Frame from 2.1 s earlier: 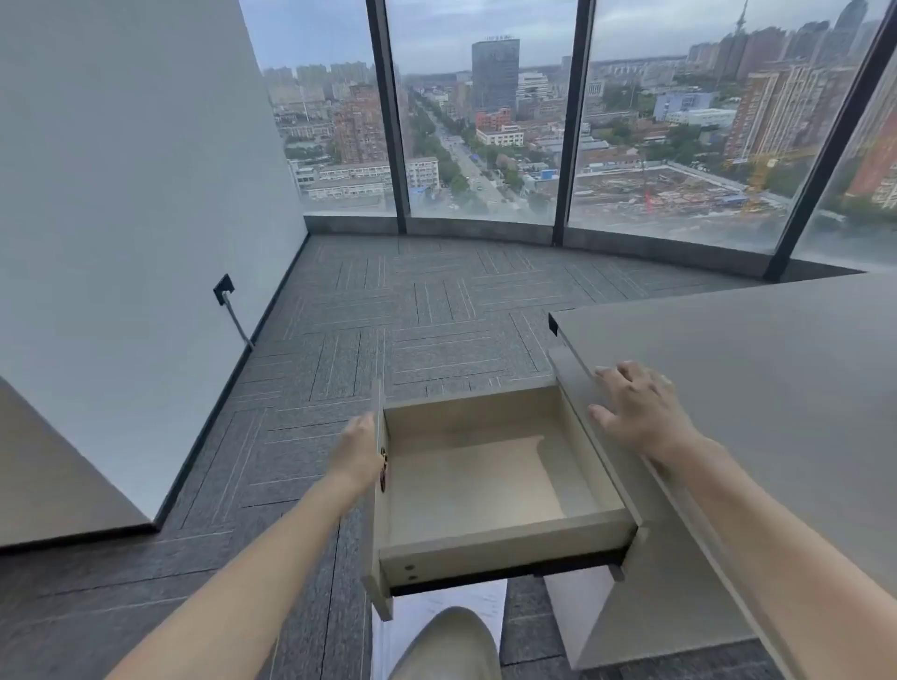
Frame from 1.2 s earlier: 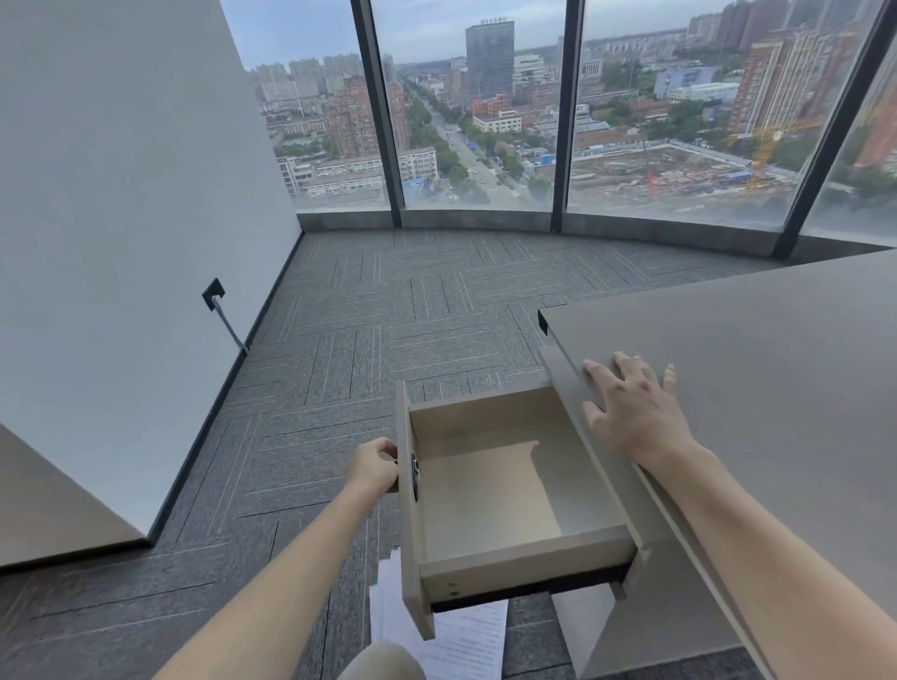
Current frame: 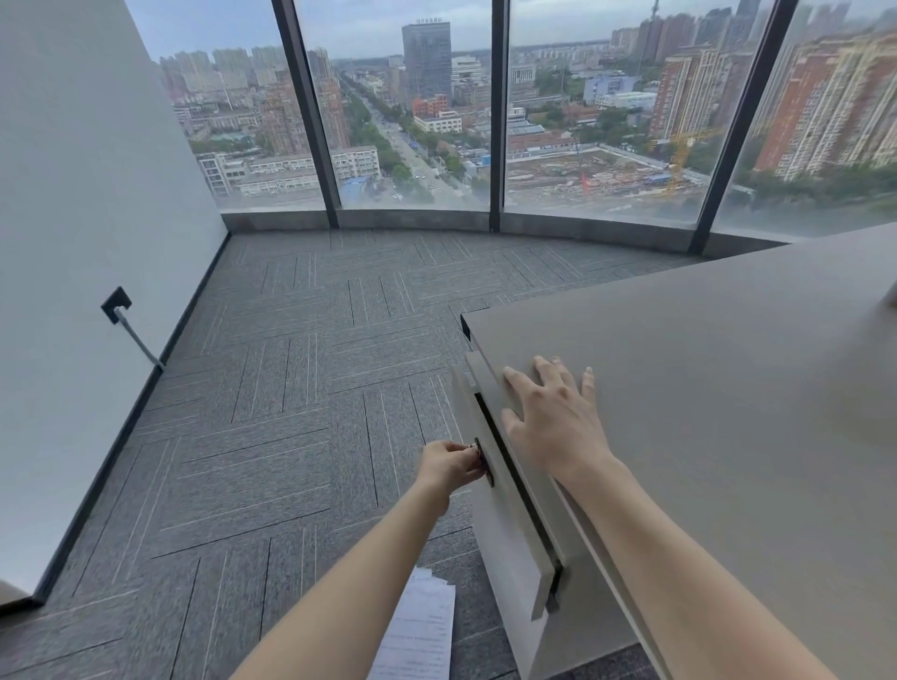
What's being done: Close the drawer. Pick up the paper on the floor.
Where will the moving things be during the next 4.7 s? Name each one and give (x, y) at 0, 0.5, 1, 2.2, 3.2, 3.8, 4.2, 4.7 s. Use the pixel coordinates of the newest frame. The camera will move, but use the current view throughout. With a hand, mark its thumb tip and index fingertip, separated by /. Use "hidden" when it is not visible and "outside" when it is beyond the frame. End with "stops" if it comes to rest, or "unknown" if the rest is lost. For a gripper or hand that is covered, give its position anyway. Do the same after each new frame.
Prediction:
stack of white printed papers: (418, 634) (418, 634) (418, 634) (418, 634) (418, 634) (418, 634) (418, 634) (358, 598)
left hand: (480, 453)/(479, 454) (500, 445)/(496, 448) (493, 448)/(495, 447) (391, 478)/(394, 486) (229, 558)/(228, 558) (278, 601)/(278, 599) (304, 638)/(301, 638) (315, 650)/(312, 650)
right hand: (508, 407)/(506, 366) (511, 404)/(506, 370) (508, 405)/(505, 369) (493, 428)/(510, 383) (293, 551)/(321, 494) (344, 565)/(360, 550) (368, 603)/(381, 597) (411, 642)/(438, 618)

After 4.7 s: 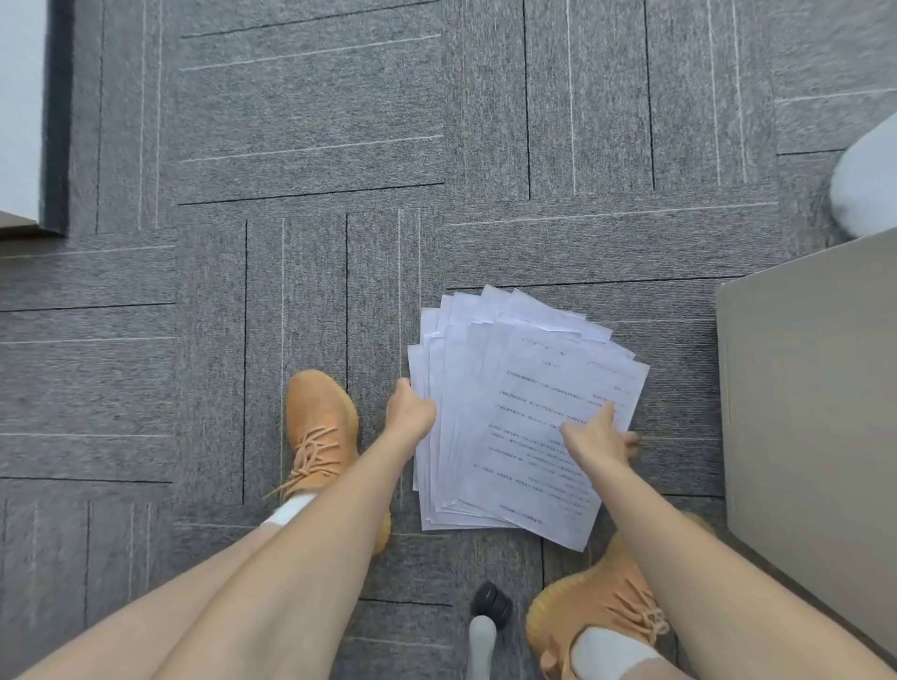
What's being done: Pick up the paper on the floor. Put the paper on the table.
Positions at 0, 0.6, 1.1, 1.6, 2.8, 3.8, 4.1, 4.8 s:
left hand: (423, 403)/(418, 392) (431, 405)/(402, 380) (460, 413)/(450, 392) (463, 423)/(454, 411) unknown
right hand: (568, 433)/(610, 405) (550, 419)/(596, 392) (545, 425)/(589, 393) (546, 421)/(573, 391) unknown

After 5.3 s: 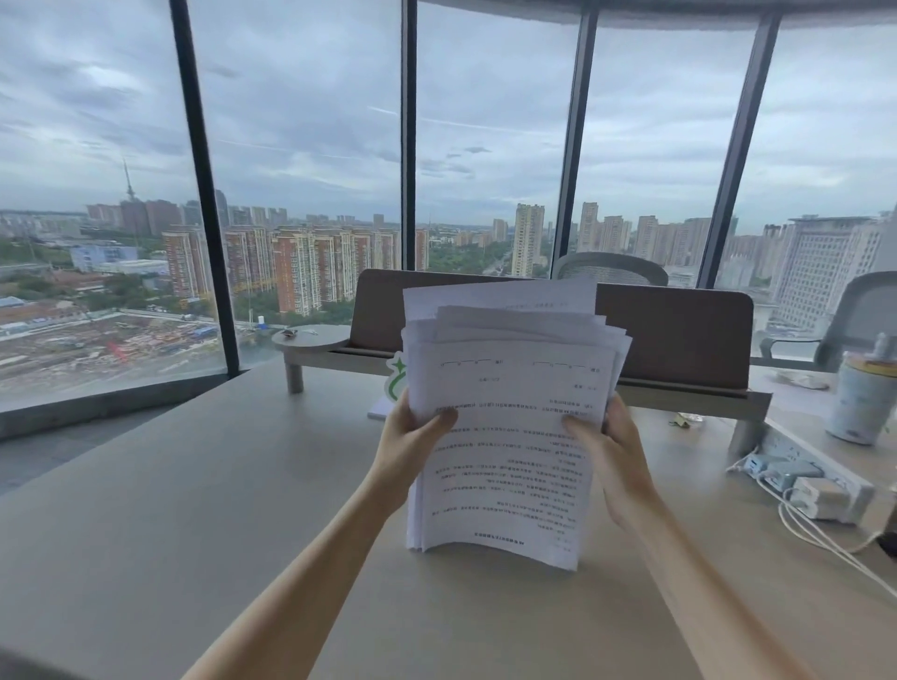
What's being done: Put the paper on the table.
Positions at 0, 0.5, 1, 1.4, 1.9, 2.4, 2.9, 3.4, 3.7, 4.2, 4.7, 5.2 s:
stack of white printed papers: (505, 428) (510, 443) (503, 436) (499, 431) (494, 430) (484, 430) (433, 440) (324, 451) (279, 458) (252, 446) (252, 430) (257, 430)
left hand: (456, 416)/(448, 384) (464, 440)/(456, 416) (452, 423)/(440, 418) (438, 450)/(445, 431) (451, 463)/(437, 455) (420, 484)/(432, 464) (366, 494)/(371, 498) (245, 500)/(263, 477) (197, 487)/(216, 474) (181, 458)/(196, 459) (181, 437)/(194, 440) (189, 431)/(195, 419)
right hand: (565, 423)/(568, 399) (553, 437)/(563, 415) (553, 426)/(562, 416) (548, 431)/(548, 420) (542, 449)/(540, 431) (531, 460)/(528, 444) (486, 461)/(482, 439) (382, 461)/(369, 445) (332, 467)/(350, 433) (291, 445)/(302, 433) (300, 431)/(294, 427) (298, 426)/(291, 428)

